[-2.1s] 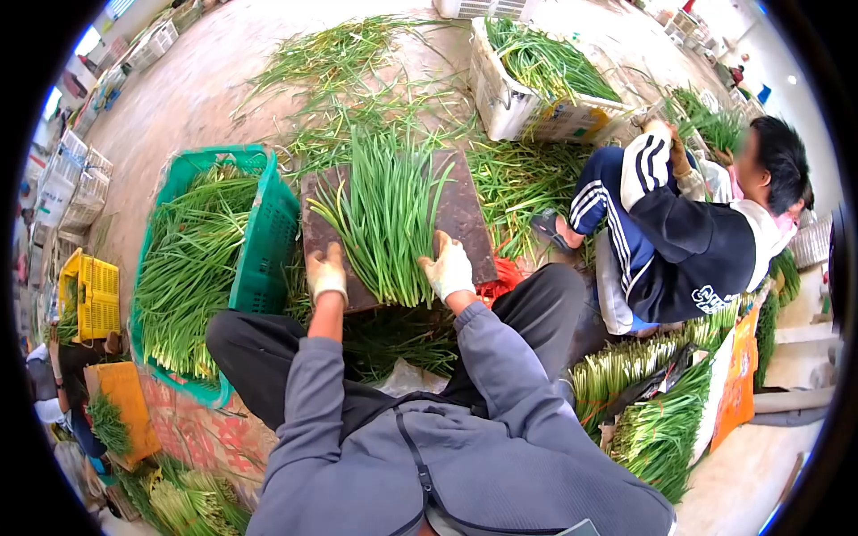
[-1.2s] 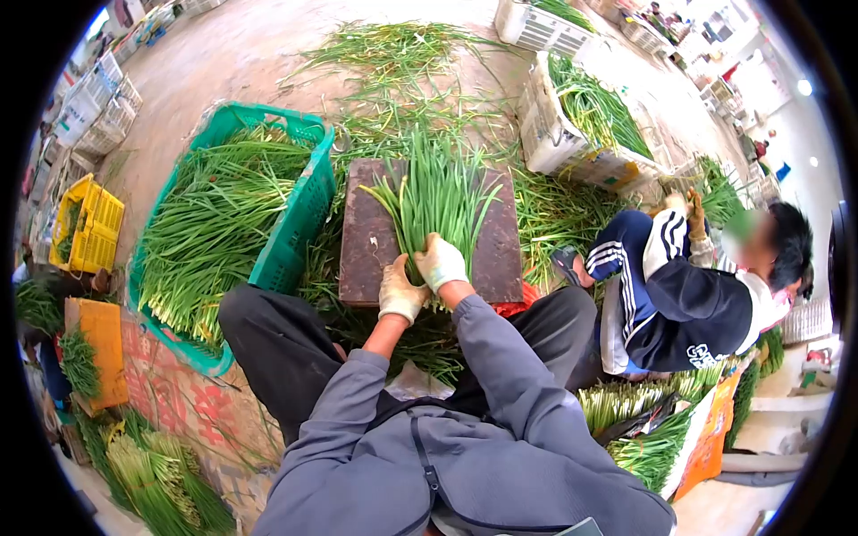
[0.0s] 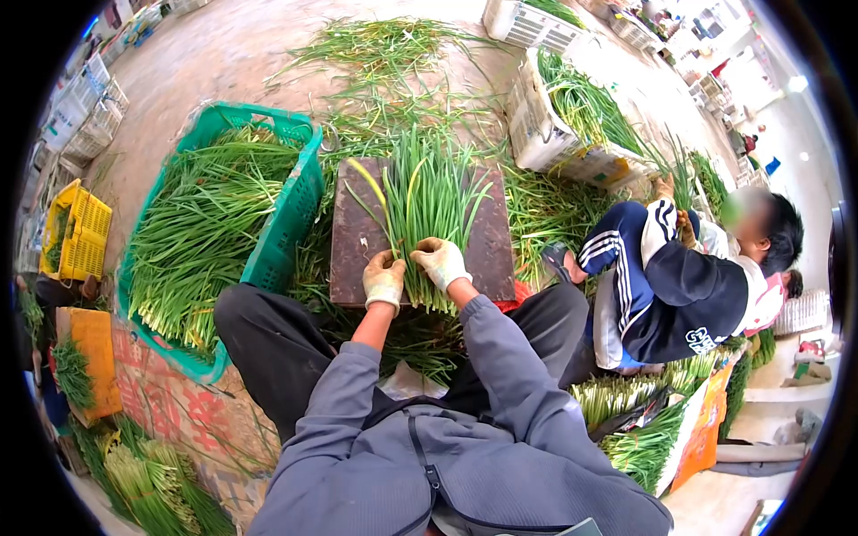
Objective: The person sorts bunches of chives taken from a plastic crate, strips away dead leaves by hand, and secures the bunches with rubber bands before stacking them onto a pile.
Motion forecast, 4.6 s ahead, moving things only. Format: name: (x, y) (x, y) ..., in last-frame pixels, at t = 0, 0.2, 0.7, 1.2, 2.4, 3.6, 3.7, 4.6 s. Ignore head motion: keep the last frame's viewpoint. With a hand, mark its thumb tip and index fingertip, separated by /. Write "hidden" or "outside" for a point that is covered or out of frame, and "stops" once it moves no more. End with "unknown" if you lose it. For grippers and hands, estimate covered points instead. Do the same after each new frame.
left hand: (400, 259)/(395, 251) (405, 259)/(398, 250) (415, 254)/(408, 243) (427, 250)/(402, 241) (380, 253)/(382, 260) (419, 270)/(382, 250) stops
right hand: (412, 253)/(415, 248) (415, 255)/(418, 250) (411, 250)/(420, 238) (427, 262)/(426, 257) (421, 280)/(427, 278) (416, 324)/(414, 317) (427, 372)/(420, 368) (422, 223)/(422, 217)

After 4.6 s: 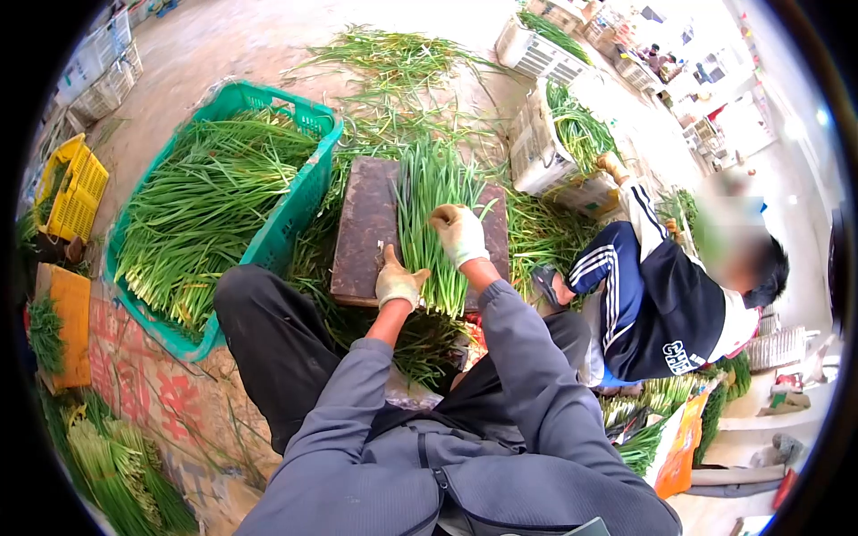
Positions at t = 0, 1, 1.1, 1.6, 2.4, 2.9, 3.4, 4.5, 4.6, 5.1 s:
bunch of green chives: (432, 230) (445, 230) (450, 231) (451, 229) (450, 229) (456, 230) (452, 230) (456, 229) (454, 231) (446, 235)
left hand: (427, 275)/(383, 248) (420, 271)/(408, 246) (441, 283)/(431, 259) (465, 286)/(448, 271) (445, 278)/(432, 274) (448, 281)/(431, 277) (445, 286)/(426, 276) (432, 260)/(425, 252) (445, 266)/(438, 265) (418, 252)/(412, 247)
right hand: (436, 222)/(436, 217) (468, 244)/(469, 236) (461, 246)/(464, 236) (474, 244)/(473, 241) (452, 275)/(452, 276) (461, 279)/(462, 281) (477, 266)/(473, 261) (478, 262)/(477, 258) (466, 277)/(465, 273) (436, 376)/(430, 355)

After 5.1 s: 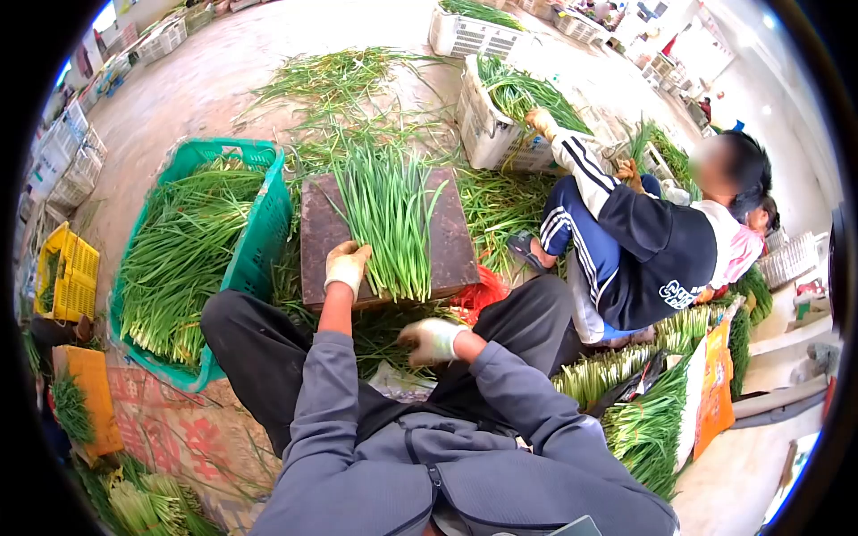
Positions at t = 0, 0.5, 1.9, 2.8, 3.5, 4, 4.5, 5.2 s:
bunch of green chives: (391, 225) (386, 218) (379, 219) (379, 215) (376, 223) (375, 205) (377, 211) (373, 223)
left hand: (368, 247)/(364, 244) (378, 266)/(345, 250) (355, 263)/(351, 256) (361, 264)/(356, 256) (359, 264)/(356, 257) (363, 265)/(358, 259) stops
right hand: (410, 359)/(402, 341) (404, 266)/(423, 250) (393, 224)/(392, 227) (360, 256)/(368, 254) (384, 232)/(378, 242) (346, 221)/(350, 221) (322, 265)/(319, 256) (354, 174)/(356, 170)

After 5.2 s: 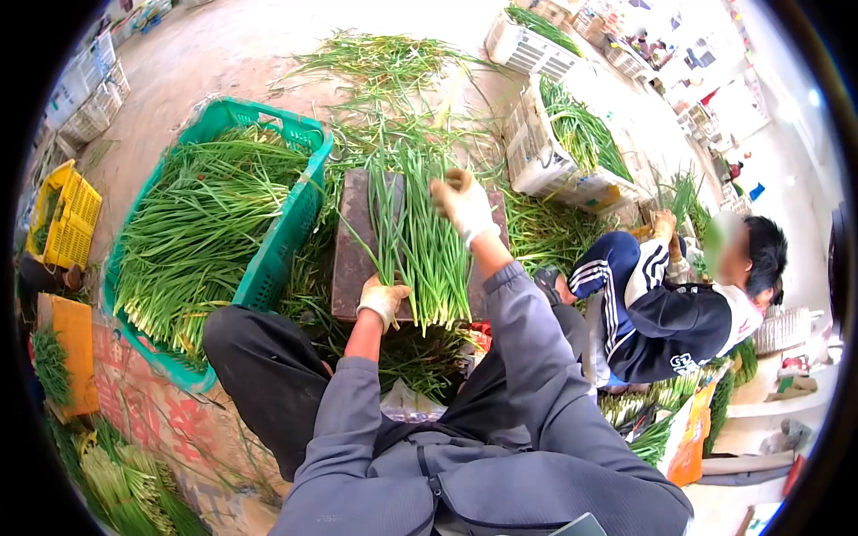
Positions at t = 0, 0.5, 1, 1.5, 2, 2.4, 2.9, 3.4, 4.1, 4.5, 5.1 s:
bunch of green chives: (424, 241) (428, 236) (427, 231) (437, 239) (435, 244) (440, 249) (439, 250) (434, 249) (439, 247) (431, 233) (416, 255)
left hand: (408, 290)/(400, 274) (411, 287)/(402, 272) (409, 288)/(405, 277) (429, 285)/(393, 268) (424, 281)/(387, 263) (432, 291)/(395, 267) (432, 287)/(391, 262) (405, 252)/(390, 261) (415, 291)/(402, 277) (432, 266)/(397, 264) (407, 302)/(417, 299)
right hand: (429, 195)/(429, 188) (438, 264)/(445, 257) (414, 246)/(417, 245) (421, 348)/(419, 338) (446, 308)/(443, 293) (438, 352)/(437, 346) (413, 332)/(411, 341) (470, 384)/(460, 392) (461, 300)/(471, 302) (436, 272)/(447, 273) (424, 342)/(436, 300)

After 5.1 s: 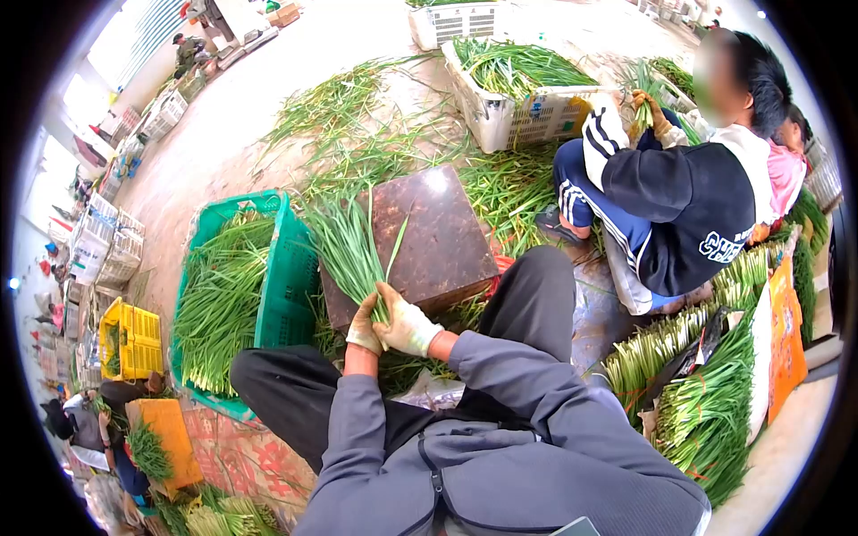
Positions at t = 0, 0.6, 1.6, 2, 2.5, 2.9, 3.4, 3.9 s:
bunch of green chives: (353, 255) (357, 268) (279, 273) (342, 176) (376, 252) (262, 263) (250, 304) (252, 311)
left hand: (369, 296)/(382, 290) (378, 310)/(387, 301) (314, 298)/(319, 287) (369, 267)/(329, 225) (362, 260)/(357, 240) (328, 275)/(316, 258) (281, 312)/(274, 280) (272, 324)/(265, 281)
right hand: (379, 323)/(380, 284) (375, 310)/(383, 293) (450, 374)/(450, 361) (337, 281)/(336, 228) (365, 296)/(358, 256) (350, 289)/(347, 241) (396, 266)/(393, 257) (371, 317)/(370, 301)

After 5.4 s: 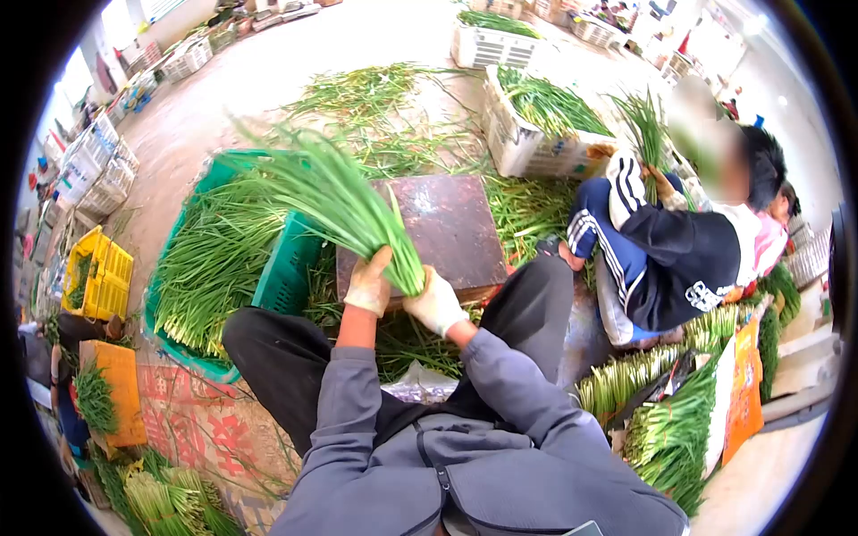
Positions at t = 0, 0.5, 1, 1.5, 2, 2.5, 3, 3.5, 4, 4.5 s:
bunch of green chives: (355, 214) (383, 257) (390, 253) (404, 251) (394, 244) (329, 217) (313, 218) (388, 192) (415, 194) (396, 183)
red tie string: hidden hidden hidden hidden (572, 353) (494, 225) (443, 232) stops
left hand: (389, 254)/(388, 235) (406, 282)/(405, 288) (389, 280)/(386, 271) (396, 280)/(392, 272) (397, 275)/(396, 276) (350, 256)/(342, 235) (339, 252)/(336, 244) (407, 231)/(399, 221) (418, 223)/(381, 204) (230, 219)/(230, 217)
right hand: (404, 299)/(415, 272) (409, 319)/(417, 302) (556, 314)/(556, 311) (536, 332)/(538, 332) (573, 354)/(570, 357) (444, 223)/(439, 225) (387, 260)/(391, 256) (442, 239)/(444, 233) (452, 237)/(456, 230) (312, 189)/(314, 187)

